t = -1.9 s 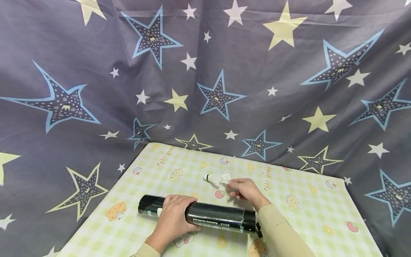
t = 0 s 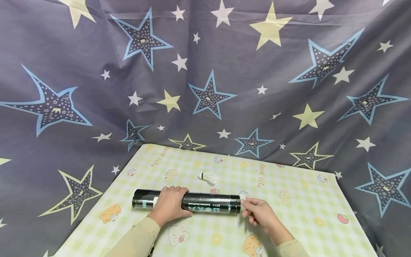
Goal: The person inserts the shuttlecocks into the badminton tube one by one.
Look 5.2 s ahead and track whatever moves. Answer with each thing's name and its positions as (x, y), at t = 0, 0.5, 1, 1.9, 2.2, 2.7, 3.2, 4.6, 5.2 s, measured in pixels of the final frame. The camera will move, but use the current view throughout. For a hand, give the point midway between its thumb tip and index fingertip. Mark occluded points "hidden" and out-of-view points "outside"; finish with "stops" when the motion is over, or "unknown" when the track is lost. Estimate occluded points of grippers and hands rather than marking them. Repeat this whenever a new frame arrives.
black badminton tube: (186, 201) (186, 201) (186, 199) (185, 202) (186, 202) (186, 204) (186, 205) (187, 211) (187, 211)
white feather shuttlecock: (208, 177) (208, 177) (208, 177) (208, 177) (208, 177) (208, 177) (208, 177) (207, 178) (219, 182)
left hand: (185, 200) (185, 201) (185, 199) (184, 201) (183, 203) (184, 205) (183, 205) (182, 211) (183, 211)
right hand: (235, 199) (232, 206) (234, 199) (228, 211) (226, 213) (221, 216) (245, 207) (208, 176) (220, 179)

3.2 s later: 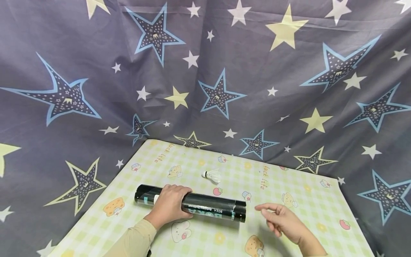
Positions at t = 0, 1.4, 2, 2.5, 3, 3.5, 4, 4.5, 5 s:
black badminton tube: (190, 203) (191, 209) (191, 209) (191, 205) (194, 193) (201, 191) stops
white feather shuttlecock: (212, 176) (211, 176) (223, 181) (270, 190) (282, 191) (264, 187) hidden hidden hidden
left hand: (187, 203) (186, 209) (187, 209) (188, 205) (192, 193) (197, 191) (198, 190) (200, 193) (199, 193)
right hand: (251, 208) (212, 175) (224, 179) (270, 188) (285, 194) (264, 191) (252, 195) (245, 198) (241, 201)

